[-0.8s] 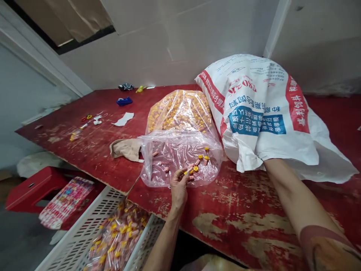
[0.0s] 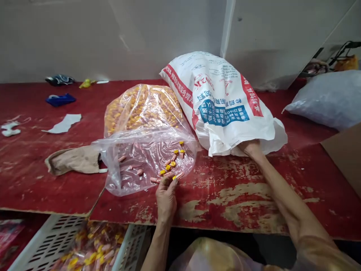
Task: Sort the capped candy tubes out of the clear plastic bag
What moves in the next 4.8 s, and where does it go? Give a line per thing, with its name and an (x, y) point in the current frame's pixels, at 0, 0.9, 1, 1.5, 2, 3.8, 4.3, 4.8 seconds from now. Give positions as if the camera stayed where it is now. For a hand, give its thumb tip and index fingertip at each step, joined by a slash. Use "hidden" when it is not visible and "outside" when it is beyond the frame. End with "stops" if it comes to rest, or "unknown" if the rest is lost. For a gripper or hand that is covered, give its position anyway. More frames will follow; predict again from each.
yellow-capped pink candy: (176, 177) (210, 188) (210, 190) (200, 192) (170, 204) hidden hidden hidden
clear plastic tube: hidden (220, 191) (217, 192) (206, 195) (176, 204) hidden hidden hidden
left hand: (178, 179)/(174, 175) (207, 191)/(208, 185) (206, 193)/(208, 186) (198, 194)/(199, 188) (170, 207)/(177, 206) (125, 176)/(129, 172) (151, 138)/(150, 138) (157, 170)/(154, 166)
right hand: (241, 144)/(243, 141) (214, 194)/(214, 185) (215, 196)/(215, 189) (207, 199)/(207, 191) (178, 210)/(176, 202) unknown

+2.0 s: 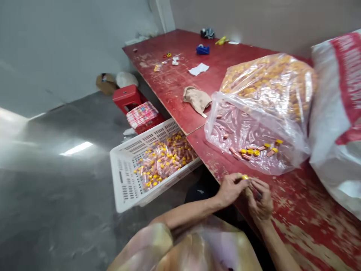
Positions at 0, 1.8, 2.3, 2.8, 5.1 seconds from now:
left hand: (252, 181)/(250, 185) (219, 127)/(222, 127) (251, 113)/(248, 112) (255, 144)/(250, 139) (242, 117)/(242, 119)

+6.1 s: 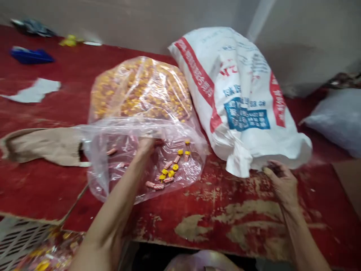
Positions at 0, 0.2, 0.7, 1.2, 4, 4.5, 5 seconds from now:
yellow-capped pink candy: hidden (173, 161) (207, 204) (215, 211) hidden hidden hidden
clear plastic tube: (271, 167) (265, 189) (226, 206) (224, 214) hidden hidden hidden
handful of yellow-capped candies: hidden hidden hidden hidden hidden (157, 154) (149, 161)
left hand: (165, 137)/(162, 137) (175, 160)/(170, 158) (205, 205)/(200, 202) (210, 215)/(213, 208) unknown
right hand: (265, 170)/(268, 164) (258, 193)/(256, 178) (233, 213)/(235, 202) (221, 219)/(218, 207) unknown

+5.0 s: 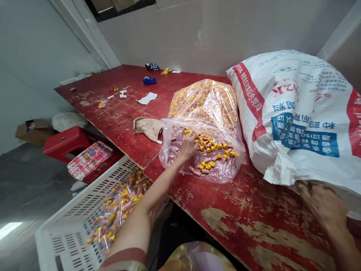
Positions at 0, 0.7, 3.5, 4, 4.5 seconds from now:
yellow-capped pink candy: hidden hidden (188, 154) (238, 192) (234, 196)
clear plastic tube: hidden hidden hidden (276, 212) (250, 204)
left hand: (197, 141)/(200, 140) (214, 174)/(211, 172) (189, 155)/(185, 152) (236, 196)/(232, 189) (234, 199)/(229, 191)
right hand: (298, 183)/(300, 189) (253, 201)/(255, 195) unknown

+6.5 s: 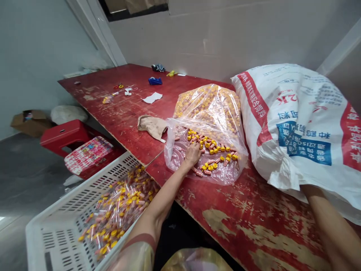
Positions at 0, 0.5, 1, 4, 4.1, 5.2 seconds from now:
yellow-capped pink candy: hidden (199, 163) (215, 182) (230, 202) (223, 199) (231, 201)
clear plastic tube: hidden hidden (326, 198) (245, 206) (234, 202) (237, 205)
left hand: (200, 150)/(201, 150) (200, 165)/(198, 162) (218, 186)/(214, 179) (224, 204)/(222, 196) (222, 204)/(219, 200) (208, 184)/(211, 179)

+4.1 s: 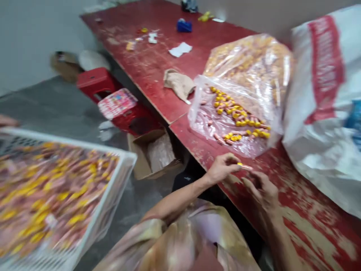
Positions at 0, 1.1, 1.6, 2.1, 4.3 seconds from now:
beige cloth: (179, 84) (179, 84) (179, 81) (181, 80) (205, 80)
yellow-capped pink candy: (243, 166) (247, 171) (265, 164) stops
clear plastic tube: (251, 172) (251, 176) (268, 169) stops
left hand: (246, 168)/(242, 165) (232, 150)/(236, 146) (195, 104)/(194, 94) (191, 92)/(188, 89) (244, 153)/(238, 148)
right hand: (246, 182)/(251, 176) (250, 174)/(249, 168) (270, 177)/(278, 167) unknown

